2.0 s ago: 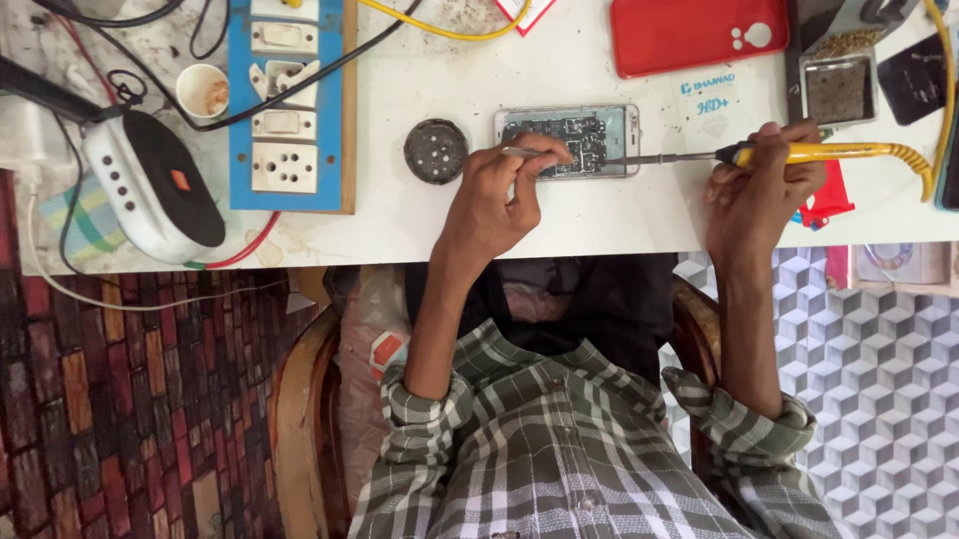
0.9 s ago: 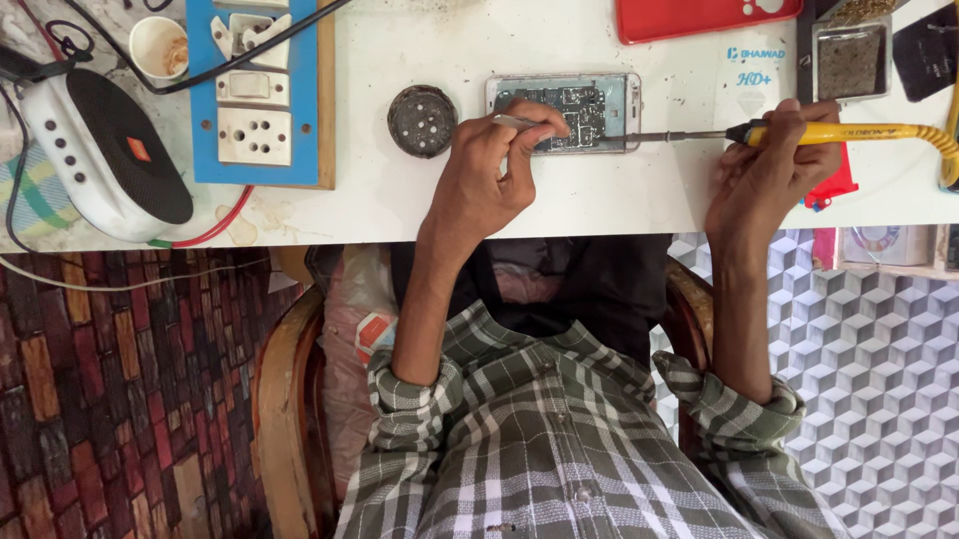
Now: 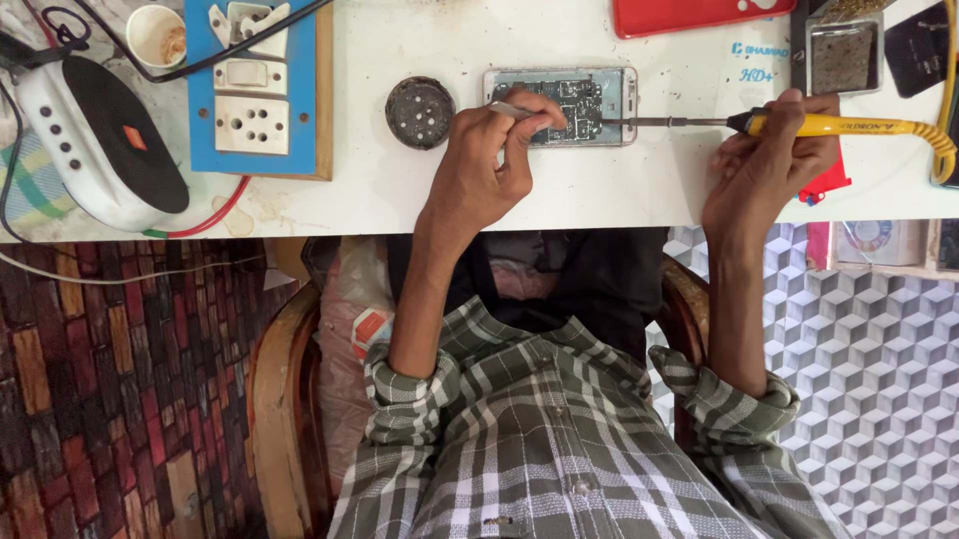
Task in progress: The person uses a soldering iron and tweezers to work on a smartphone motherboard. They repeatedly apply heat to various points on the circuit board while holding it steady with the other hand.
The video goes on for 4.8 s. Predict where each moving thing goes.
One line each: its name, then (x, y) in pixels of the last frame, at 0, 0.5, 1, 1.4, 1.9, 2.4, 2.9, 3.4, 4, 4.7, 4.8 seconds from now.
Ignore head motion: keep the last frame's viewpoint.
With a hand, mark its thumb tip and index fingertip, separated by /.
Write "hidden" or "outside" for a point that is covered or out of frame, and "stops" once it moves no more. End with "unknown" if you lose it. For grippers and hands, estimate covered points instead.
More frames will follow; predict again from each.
yellow soldering iron: (764, 124) (763, 132) (763, 126) (762, 125) (765, 129) (769, 120) (762, 118) (757, 129) (789, 122) (831, 149) (833, 151)
left hand: (526, 121)/(553, 119) (522, 122)/(550, 116) (525, 121)/(553, 115) (529, 118)/(552, 114) (525, 119)/(550, 114) (532, 118)/(546, 125) (524, 122)/(546, 125) (525, 125)/(550, 120) (525, 113)/(539, 116) (522, 115)/(511, 133) (519, 120)/(511, 134)
right hand: (799, 99)/(793, 112) (793, 97)/(778, 136) (799, 100)/(783, 119) (797, 105)/(785, 118) (799, 97)/(783, 127) (810, 90)/(774, 113) (798, 86)/(771, 115) (789, 98)/(763, 130) (835, 123)/(808, 118) (848, 151)/(819, 174) (855, 165)/(820, 170)

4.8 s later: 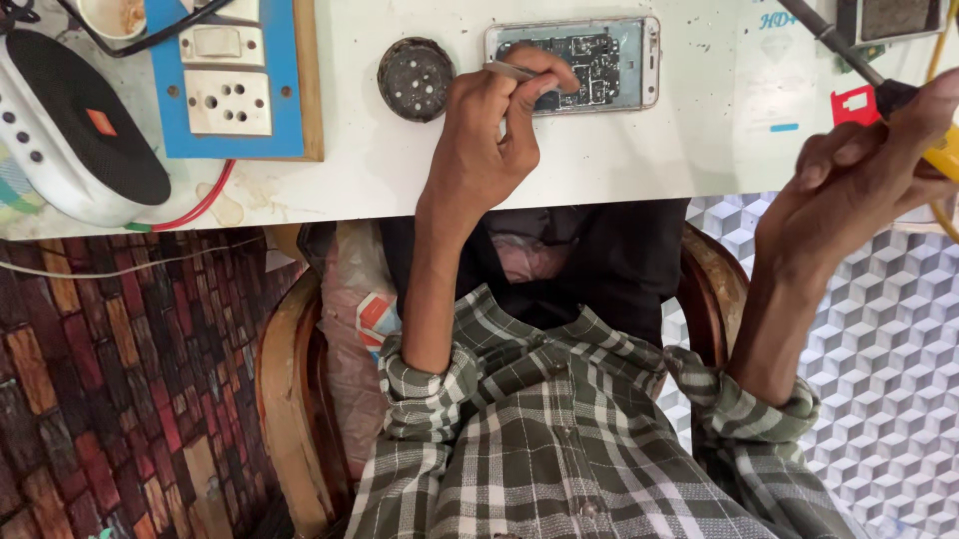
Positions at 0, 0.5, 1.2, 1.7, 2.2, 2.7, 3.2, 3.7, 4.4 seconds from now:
yellow soldering iron: (904, 105) (903, 169) (859, 116) (814, 133) (812, 89) (782, 124) (785, 124) (785, 106) (776, 129)
metal tweezers: (512, 72) (508, 68) (509, 71) (509, 73) (518, 75) (517, 75) (498, 99) (510, 104) (517, 106)
left hand: (532, 81)/(523, 99) (544, 70)/(565, 83) (535, 79)/(544, 95) (530, 80)/(555, 82) (534, 80)/(554, 86) (533, 82)/(558, 81) (539, 83)/(565, 94) (535, 98)/(568, 98) (534, 110)/(568, 109)
right hand: (931, 122)/(885, 128) (950, 195)/(890, 202) (887, 128)/(843, 123) (852, 127)/(812, 127) (832, 75)/(809, 91) (824, 100)/(791, 132) (793, 89)/(781, 103) (783, 94)/(791, 91) (807, 106)/(776, 117)

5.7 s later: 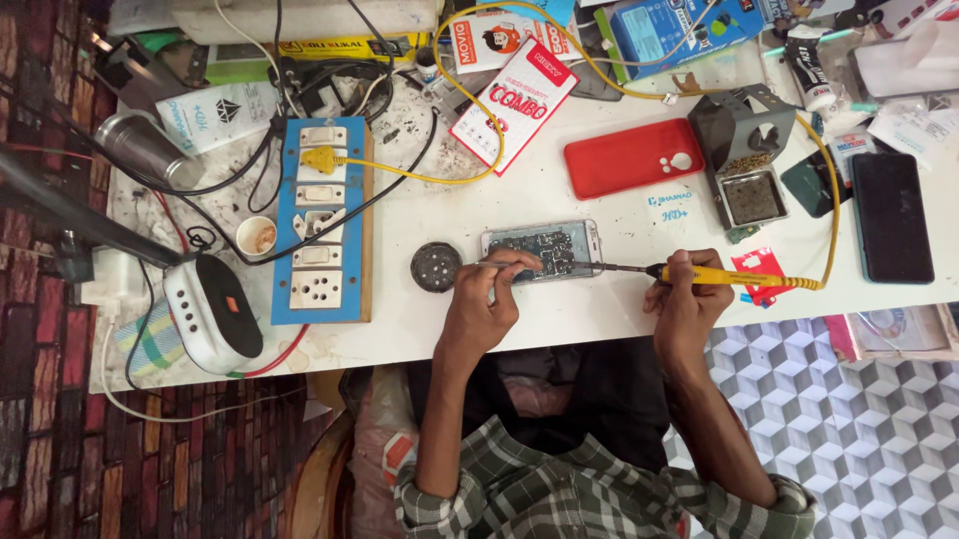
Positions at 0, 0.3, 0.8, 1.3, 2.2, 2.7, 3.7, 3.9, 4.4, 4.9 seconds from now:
yellow soldering iron: (683, 274) (683, 274) (684, 276) (684, 289) stops
left hand: (505, 271)/(531, 268) (510, 269)/(531, 269) (509, 266)/(532, 266) (508, 269)/(529, 265) (513, 264)/(534, 262) (515, 265)/(530, 269) (512, 264)/(526, 268) (511, 265)/(526, 268) (515, 266)/(513, 274) (513, 263)/(512, 274)
right hand: (685, 251)/(676, 271) (685, 252)/(676, 270) (691, 256)/(683, 270) (691, 263)/(691, 282) (693, 275)/(695, 291) stops

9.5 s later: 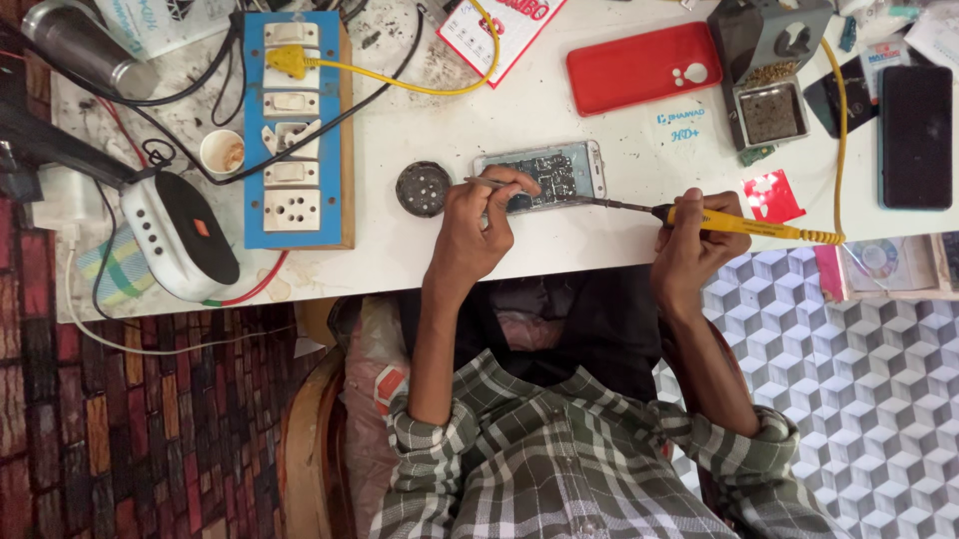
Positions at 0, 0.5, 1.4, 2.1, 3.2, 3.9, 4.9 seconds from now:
yellow soldering iron: (685, 217) (685, 219) (700, 214) (698, 216) (702, 223) (703, 218) (730, 193)
right hand: (694, 195)/(688, 218) (698, 191)/(695, 215) (717, 188)/(704, 210) (710, 191)/(702, 215) (717, 196)/(711, 218) (717, 193)/(710, 214) (753, 171)/(733, 186)

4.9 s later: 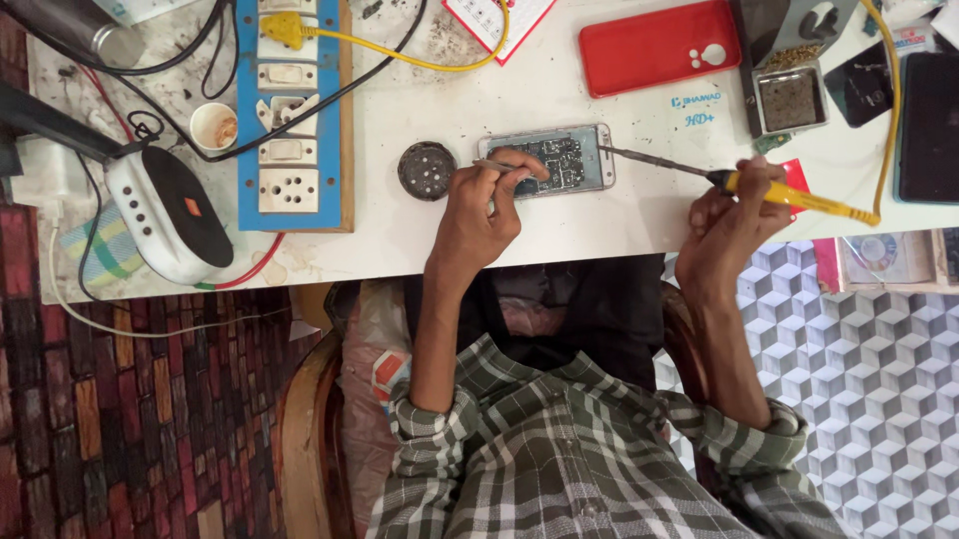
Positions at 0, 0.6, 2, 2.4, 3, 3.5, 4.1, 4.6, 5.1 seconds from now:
yellow soldering iron: (739, 183) (711, 180) stops
right hand: (763, 160)/(742, 175) (729, 154)/(715, 182) (728, 154)/(716, 183) (731, 154)/(716, 179) (724, 154)/(712, 181) (728, 155)/(716, 182) (726, 156)/(718, 181) (728, 157)/(721, 184) (726, 152)/(711, 179)

